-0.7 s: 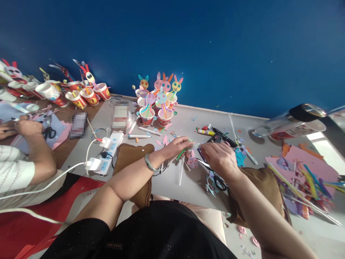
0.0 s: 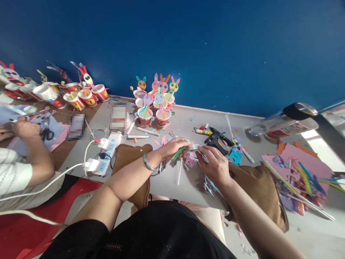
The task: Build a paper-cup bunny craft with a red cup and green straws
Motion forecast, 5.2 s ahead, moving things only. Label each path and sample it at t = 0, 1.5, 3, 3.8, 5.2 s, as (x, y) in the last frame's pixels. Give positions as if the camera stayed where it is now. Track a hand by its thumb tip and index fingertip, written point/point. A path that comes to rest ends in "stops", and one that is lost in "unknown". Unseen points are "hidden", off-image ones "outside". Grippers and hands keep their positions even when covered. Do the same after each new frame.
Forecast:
small roll of tape: (197, 148) (203, 143) (210, 142) (214, 147) hidden
right hand: (199, 152)/(197, 148) (209, 143)/(211, 145) (214, 142)/(213, 140) (219, 146)/(219, 144) (198, 143)/(199, 148)

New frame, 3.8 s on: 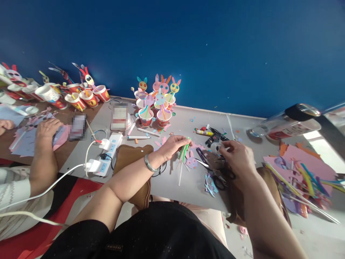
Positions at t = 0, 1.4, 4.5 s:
small roll of tape: (215, 147) hidden (199, 144)
right hand: (221, 147)/(220, 145) (199, 144)/(200, 149) (273, 175)/(343, 177)

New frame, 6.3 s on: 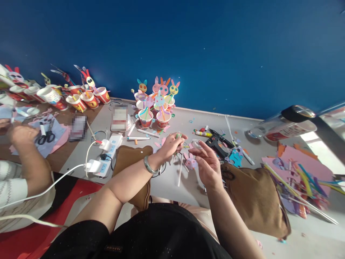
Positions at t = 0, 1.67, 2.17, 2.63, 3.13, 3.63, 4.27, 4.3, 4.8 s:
left hand: (188, 138)/(186, 139) (186, 142)/(187, 144) (182, 141)/(185, 140) (183, 140)/(186, 140) (182, 138)/(184, 138) (176, 131)/(177, 131) (173, 127)/(173, 128) stops

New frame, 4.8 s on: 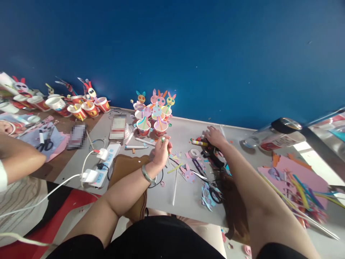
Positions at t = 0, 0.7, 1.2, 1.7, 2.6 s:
left hand: (169, 138)/(170, 138) (176, 142)/(180, 143) (182, 145)/(185, 142) (182, 146)/(182, 148) (185, 149)/(185, 150)
right hand: (202, 130)/(203, 127) (211, 144)/(211, 142) (175, 157)/(179, 165) (178, 161)/(178, 167) (181, 159)/(181, 159)

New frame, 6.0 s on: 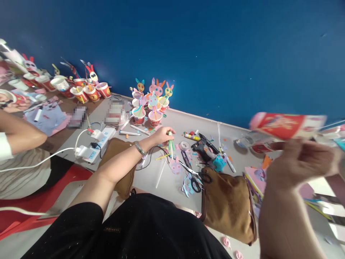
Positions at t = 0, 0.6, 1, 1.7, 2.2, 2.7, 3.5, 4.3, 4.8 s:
white straw with green strips: (169, 153) (165, 159) stops
red paper cup: hidden (195, 140) (183, 145) (174, 133) (173, 131) (173, 134) (173, 136) (176, 134) (181, 139)
small dark snips: (186, 159) (186, 159) (186, 159) (186, 159) (186, 159) (184, 156) (204, 136) (191, 141) (192, 147)
left hand: (174, 140)/(175, 135) (179, 136)/(178, 138) (188, 147)/(189, 144) (178, 130)/(177, 131) (176, 128)/(175, 129) (176, 130)/(174, 131) (177, 135)/(178, 135) (181, 133)/(180, 131) (185, 142)/(185, 137)

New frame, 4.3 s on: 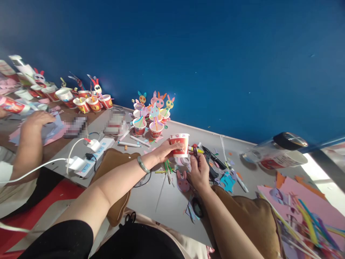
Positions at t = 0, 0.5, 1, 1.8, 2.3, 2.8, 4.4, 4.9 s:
red paper cup: (180, 145) (184, 151) (186, 151) (188, 156) (187, 166) (185, 168) (186, 153) (181, 150)
small dark snips: (196, 154) (197, 161) (202, 168) (206, 173) hidden hidden hidden hidden
left hand: (185, 145)/(183, 143) (189, 155)/(188, 150) (186, 164)/(191, 146) (189, 164)/(191, 145) (188, 169)/(195, 162) (185, 169)/(193, 164) (190, 167)/(185, 147) (188, 149)/(188, 146)
right hand: (192, 156)/(189, 155) (184, 160)/(192, 163) (192, 162)/(197, 155) (199, 166)/(199, 160) (188, 176)/(185, 178) (183, 178)/(180, 176) unknown

